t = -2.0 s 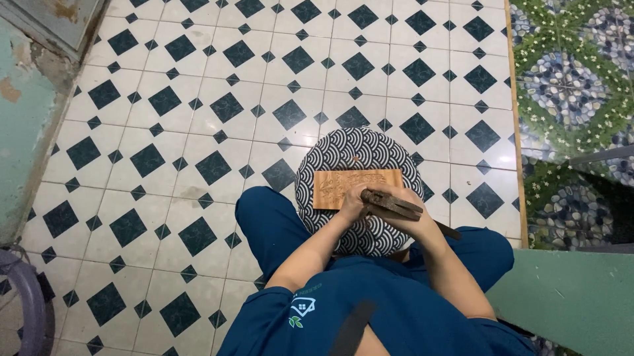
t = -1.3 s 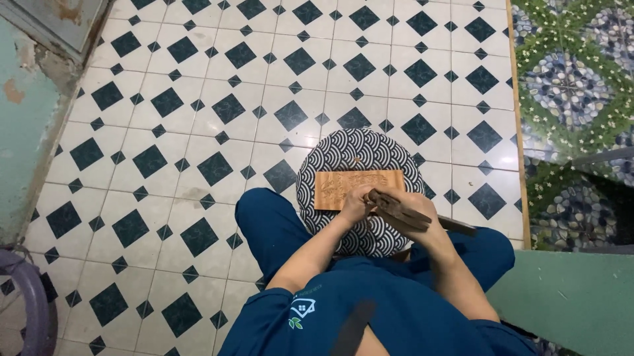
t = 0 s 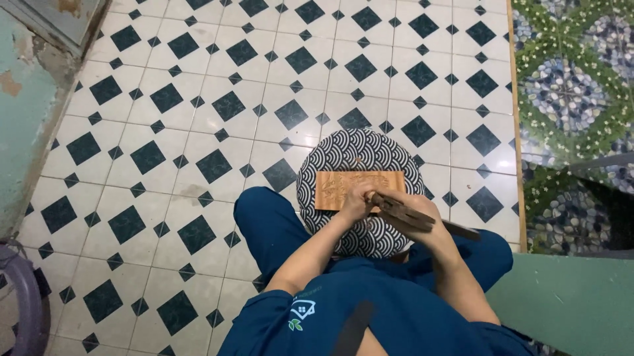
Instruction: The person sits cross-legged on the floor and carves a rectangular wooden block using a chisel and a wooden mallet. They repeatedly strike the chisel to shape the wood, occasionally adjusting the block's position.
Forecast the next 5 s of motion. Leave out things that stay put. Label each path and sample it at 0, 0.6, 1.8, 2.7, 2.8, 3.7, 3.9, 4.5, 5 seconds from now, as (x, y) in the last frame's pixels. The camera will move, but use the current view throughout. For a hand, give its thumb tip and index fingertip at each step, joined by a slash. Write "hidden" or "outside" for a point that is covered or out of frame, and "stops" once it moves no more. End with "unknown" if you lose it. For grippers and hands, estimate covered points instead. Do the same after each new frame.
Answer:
dark brown mallet (hammer): (410, 215) (408, 209) (433, 217) (426, 211) (414, 209) (412, 205) (406, 214) stops
left hand: (384, 197)/(379, 195) (385, 195)/(377, 195) (403, 204)/(392, 209) (386, 194)/(381, 192) (389, 193)/(381, 192) (381, 188)/(377, 190) (378, 184)/(375, 185) (384, 192)/(382, 191) (381, 191)/(382, 194)
right hand: (379, 208)/(380, 191) (381, 205)/(380, 182) (400, 211)/(399, 190) (390, 210)/(390, 185) (389, 207)/(389, 184) (381, 203)/(384, 189) (374, 209)/(379, 195) (377, 217)/(377, 199) (374, 209)/(373, 191)

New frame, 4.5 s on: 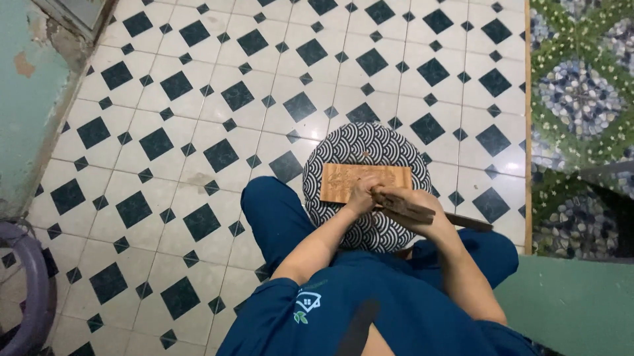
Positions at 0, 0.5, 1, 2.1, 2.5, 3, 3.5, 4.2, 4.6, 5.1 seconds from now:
wooden-handled chisel: (374, 191) (374, 190) (372, 183) (375, 183) (391, 195) (393, 199) (394, 198) (387, 198) (392, 199) (393, 201)
dark brown mallet (hammer): (412, 209) (410, 206) (413, 209) (432, 227) (431, 223) (427, 225) (446, 236) (444, 223) (441, 227) (444, 230)
left hand: (390, 187)/(387, 186) (387, 186)/(388, 189) (382, 179)/(375, 184) (393, 180)/(383, 189) (405, 197)/(401, 194) (411, 206)/(404, 200) (416, 203)/(408, 201) (405, 203)/(395, 201) (404, 203)/(397, 202) (407, 211)/(400, 206)
right hand: (382, 211)/(383, 193) (379, 203)/(379, 185) (386, 189)/(384, 187) (410, 215)/(405, 197) (413, 224)/(403, 204) (400, 221)/(401, 199) (424, 224)/(419, 203) (417, 217)/(412, 203) (410, 238)/(404, 212) (424, 233)/(409, 210)

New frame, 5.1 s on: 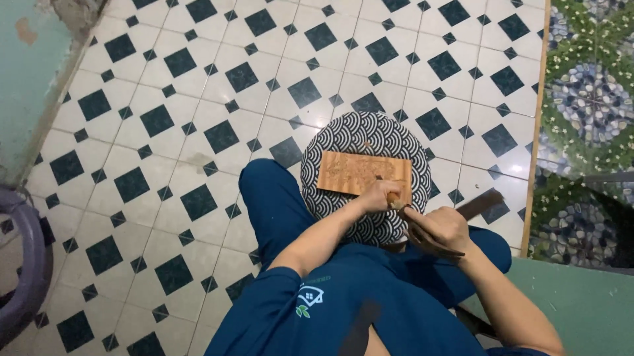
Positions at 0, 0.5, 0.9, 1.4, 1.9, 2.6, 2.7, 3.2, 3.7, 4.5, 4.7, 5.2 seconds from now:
wooden-handled chisel: (390, 195) (390, 194) (376, 190) (376, 188) (372, 186) (373, 183) (373, 183) (369, 183) (369, 182) (371, 183) (371, 185) (374, 189)
dark brown mallet (hammer): (439, 226) (437, 224) (421, 211) (420, 212) (415, 211) (417, 210) (416, 208) (408, 205) (403, 204) (403, 211) stops
left hand: (404, 206)/(397, 201) (401, 206)/(395, 201) (390, 198)/(385, 194) (389, 196)/(383, 194) (386, 193)/(378, 192) (387, 186)/(376, 187) (387, 189)/(376, 186) (382, 187)/(373, 188) (381, 188)/(374, 190) (385, 191)/(375, 190) (384, 193)/(376, 191) (386, 195)/(380, 194)
right hand: (418, 228)/(405, 204) (403, 230)/(401, 201) (392, 217)/(386, 189) (388, 213)/(382, 192) (388, 204)/(392, 191) (388, 205)/(385, 188) (387, 206)/(384, 186) (375, 203)/(374, 183) (376, 206)/(374, 184) (373, 206)/(376, 187) (376, 207)/(379, 186) (374, 214)/(378, 187)

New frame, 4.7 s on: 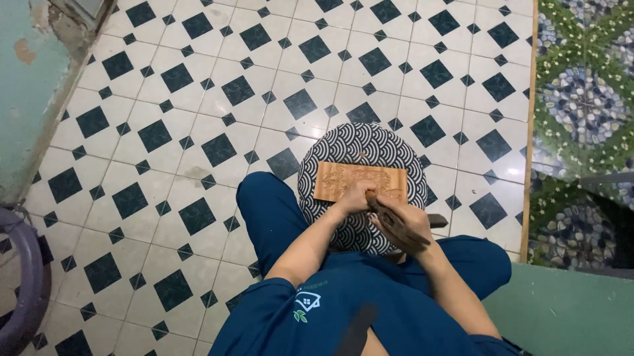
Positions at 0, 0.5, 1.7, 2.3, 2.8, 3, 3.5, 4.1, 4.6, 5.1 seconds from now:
wooden-handled chisel: (369, 194) (372, 198) (376, 195) (378, 194) stops
dark brown mallet (hammer): (403, 222) (404, 224) (418, 232) (413, 223) (409, 222) (412, 227) (416, 225) (416, 226) (412, 219) (417, 222)
left hand: (383, 201)/(375, 200) (385, 204)/(379, 203) (388, 198)/(378, 199) (390, 202)/(385, 196) (393, 196)/(381, 198) (391, 199)/(381, 197) (397, 205)/(392, 203) (389, 196)/(382, 196) (391, 204)/(384, 198) (398, 204)/(386, 199)
right hand: (375, 217)/(377, 196) (373, 224)/(377, 197) (391, 230)/(396, 201) (384, 225)/(391, 194) (379, 221)/(384, 197) (381, 226)/(385, 200) (393, 222)/(395, 199) (389, 222)/(395, 197) (380, 214)/(384, 193) (388, 217)/(391, 195)

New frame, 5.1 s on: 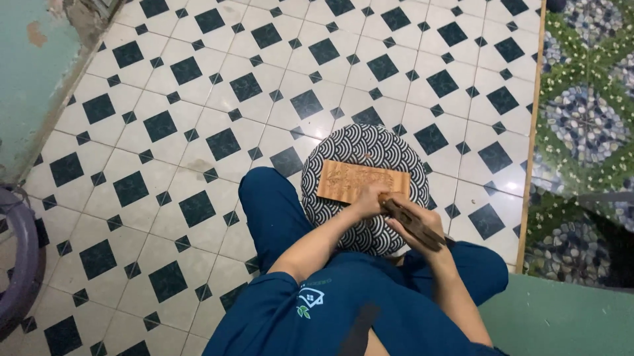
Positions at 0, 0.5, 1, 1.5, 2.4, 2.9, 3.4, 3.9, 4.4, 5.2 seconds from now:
wooden-handled chisel: (382, 198) (388, 196) (389, 198) (400, 204) (391, 200) (376, 196) (373, 196) (366, 192) (371, 199) (378, 197)
dark brown mallet (hammer): (416, 224) (429, 224) (428, 231) (439, 229) (435, 234) (413, 225) (410, 226) (397, 220) (402, 222) (413, 218)
left hand: (398, 207)/(386, 202) (402, 204)/(394, 200) (403, 202)/(392, 199) (412, 217)/(407, 210) (405, 211)/(397, 198) (388, 199)/(376, 199) (383, 196)/(375, 198) (377, 197)/(371, 194) (387, 209)/(373, 203) (392, 207)/(386, 200)
right hand: (388, 218)/(393, 196) (400, 217)/(405, 196) (397, 222)/(401, 202) (410, 218)/(415, 200) (404, 222)/(408, 200) (381, 217)/(385, 197) (379, 218)/(382, 199) (367, 216)/(371, 199) (370, 218)/(371, 198) (383, 210)/(387, 188)

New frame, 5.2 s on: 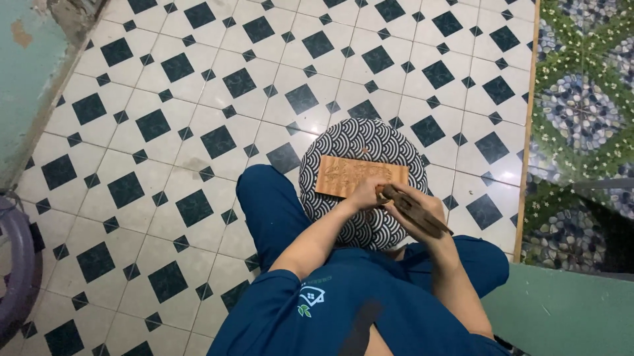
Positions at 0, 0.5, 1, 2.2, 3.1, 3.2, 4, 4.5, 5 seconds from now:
left hand: (394, 200)/(388, 193) (393, 192)/(385, 189) (393, 193)/(387, 188) (386, 194)/(385, 188) (387, 195)/(388, 188) (386, 195)/(385, 190) (388, 188)/(380, 189) (388, 195)/(379, 191) (387, 189)/(380, 191)
right hand: (386, 204)/(390, 182) (388, 203)/(393, 182) (379, 199)/(384, 178) stops

